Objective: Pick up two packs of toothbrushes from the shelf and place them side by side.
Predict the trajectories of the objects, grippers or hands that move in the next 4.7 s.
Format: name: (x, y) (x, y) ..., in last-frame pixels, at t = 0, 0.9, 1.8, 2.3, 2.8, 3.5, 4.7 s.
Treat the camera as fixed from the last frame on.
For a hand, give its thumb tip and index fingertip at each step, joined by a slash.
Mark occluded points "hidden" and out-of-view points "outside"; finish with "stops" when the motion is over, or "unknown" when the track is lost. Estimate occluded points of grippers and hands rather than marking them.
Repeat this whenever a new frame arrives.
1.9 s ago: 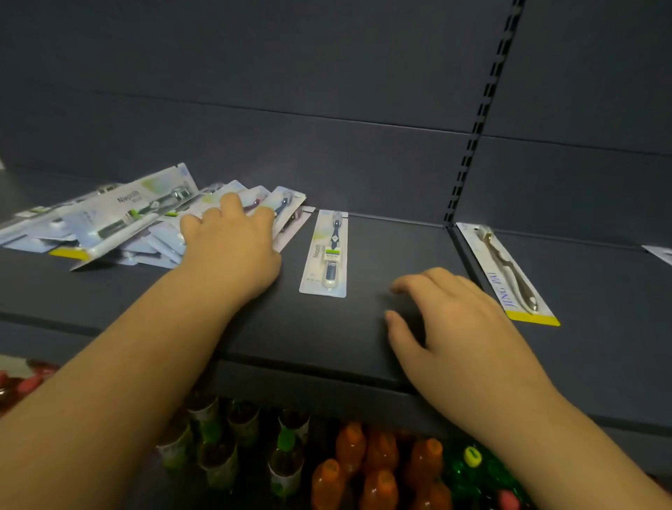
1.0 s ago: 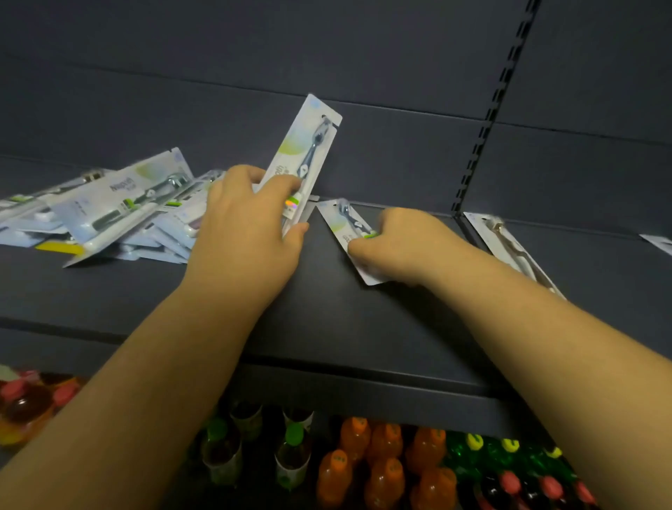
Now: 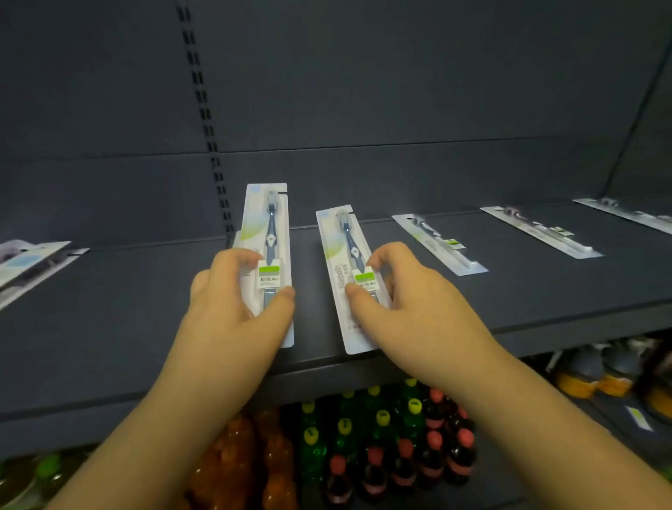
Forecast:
blue toothbrush pack: (267, 261) (464, 226) (464, 223) (476, 227) (475, 233) (473, 237) (454, 236)
blue toothbrush pack: (351, 278) (547, 211) (515, 230) (516, 229) (518, 229) (516, 232) hidden
left hand: (286, 282)/(262, 252) (499, 234)/(479, 212) (498, 234)/(472, 222) (522, 230)/(478, 238) (510, 238)/(480, 248) (508, 234)/(476, 250) (142, 369)/(89, 310)
right hand: (348, 283)/(368, 271) (537, 215)/(548, 214) (501, 234)/(512, 231) (504, 237)/(515, 230) (509, 237)/(517, 231) (505, 239)/(513, 233) (245, 304)/(237, 272)

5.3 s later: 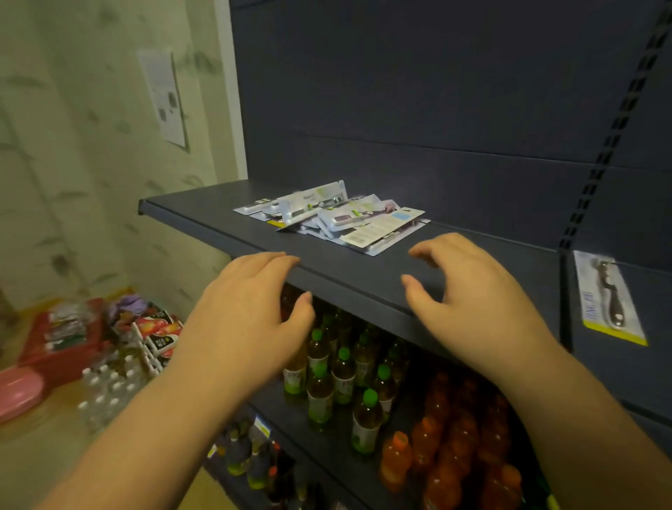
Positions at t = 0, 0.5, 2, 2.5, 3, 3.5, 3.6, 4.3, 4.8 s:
green toothbrush pack: (313, 202) (313, 202) (335, 188) (329, 189) (380, 194) (612, 303) outside outside hidden
purple toothbrush pack: (355, 213) (355, 213) (357, 216) (362, 197) (425, 223) outside outside hidden hidden
left hand: (313, 293)/(302, 251) (281, 231)/(281, 206) (303, 200)/(314, 178) (305, 201)/(320, 180) (339, 210)/(360, 191) (608, 357)/(609, 341) outside unknown
right hand: (403, 274)/(404, 244) (320, 224)/(327, 211) (349, 205)/(362, 226) (360, 202)/(364, 206) (416, 224)/(427, 219) outside outside unknown

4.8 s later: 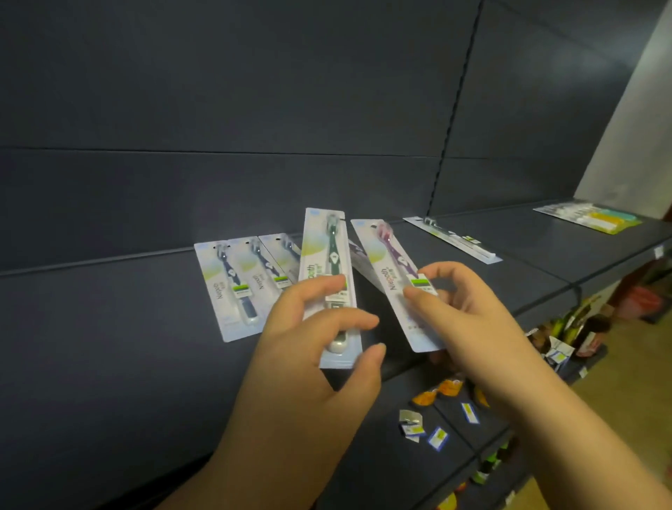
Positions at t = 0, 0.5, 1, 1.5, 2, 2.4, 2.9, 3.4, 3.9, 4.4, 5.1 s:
green toothbrush pack: (330, 286) (413, 230) (409, 226) (415, 224) (432, 223) (525, 208) (511, 224) (492, 227) (490, 229) (488, 230) (483, 236)
purple toothbrush pack: (401, 283) (408, 245) (395, 255) stops
left hand: (382, 357)/(388, 331) (449, 270)/(456, 259) (433, 251)/(435, 239) (447, 249)/(438, 240) (464, 255)/(460, 246) (549, 238)/(553, 223) (537, 239)/(519, 227) (515, 249)/(502, 250) (511, 236)/(493, 238) (511, 238)/(491, 240) (529, 225)/(504, 216)
right hand: (406, 286)/(412, 280) (415, 242)/(427, 246) (405, 252)/(407, 249) (396, 252)/(407, 249) (431, 233)/(423, 234) (514, 226)/(505, 225) (521, 224)/(516, 227) (529, 222)/(524, 227) (532, 222)/(524, 226) (533, 221)/(524, 225) (550, 227)/(538, 228)

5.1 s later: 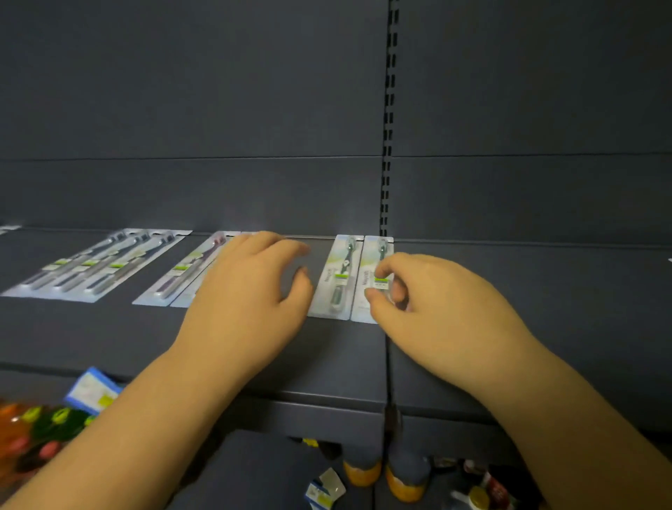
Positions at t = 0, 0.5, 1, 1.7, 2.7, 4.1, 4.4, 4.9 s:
left hand: (300, 269)/(303, 249) outside outside outside outside outside outside outside
right hand: (372, 285)/(375, 282) outside/(23, 302) outside outside outside outside outside outside

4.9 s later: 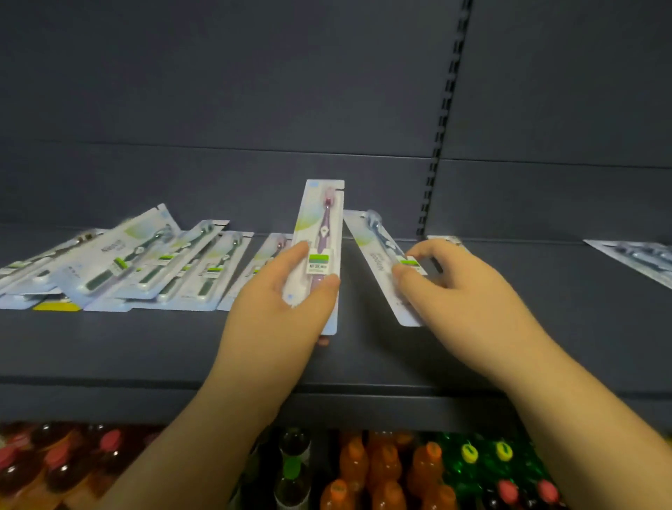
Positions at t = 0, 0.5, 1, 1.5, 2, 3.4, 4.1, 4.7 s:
purple toothbrush pack: (317, 256) (604, 298) outside outside outside outside outside outside
blue toothbrush pack: (386, 266) outside outside outside outside outside stops
left hand: (330, 271)/(311, 233) (654, 323)/(611, 279) outside outside outside outside outside outside
right hand: (399, 266)/(400, 261) outside outside outside outside outside outside outside

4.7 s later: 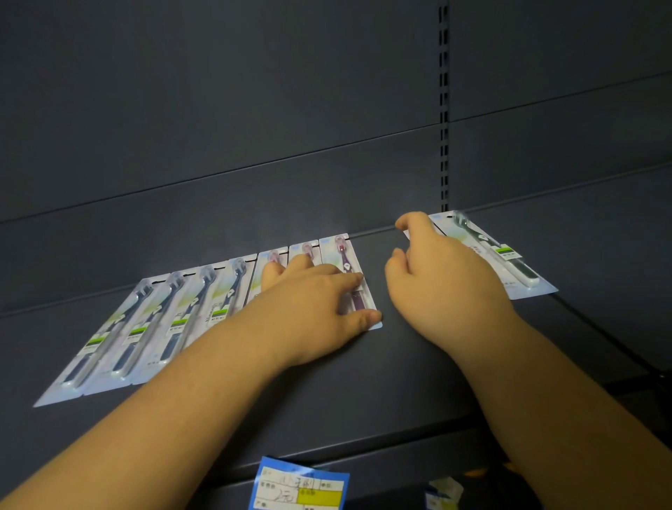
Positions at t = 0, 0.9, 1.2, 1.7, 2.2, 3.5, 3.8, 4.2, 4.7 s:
purple toothbrush pack: (350, 280) (308, 285) (308, 285) hidden hidden hidden hidden hidden hidden
left hand: (382, 309)/(366, 274) (146, 328)/(153, 286) outside outside outside outside outside outside outside
right hand: (400, 247)/(396, 223) (260, 301)/(271, 292) outside outside outside outside outside outside outside

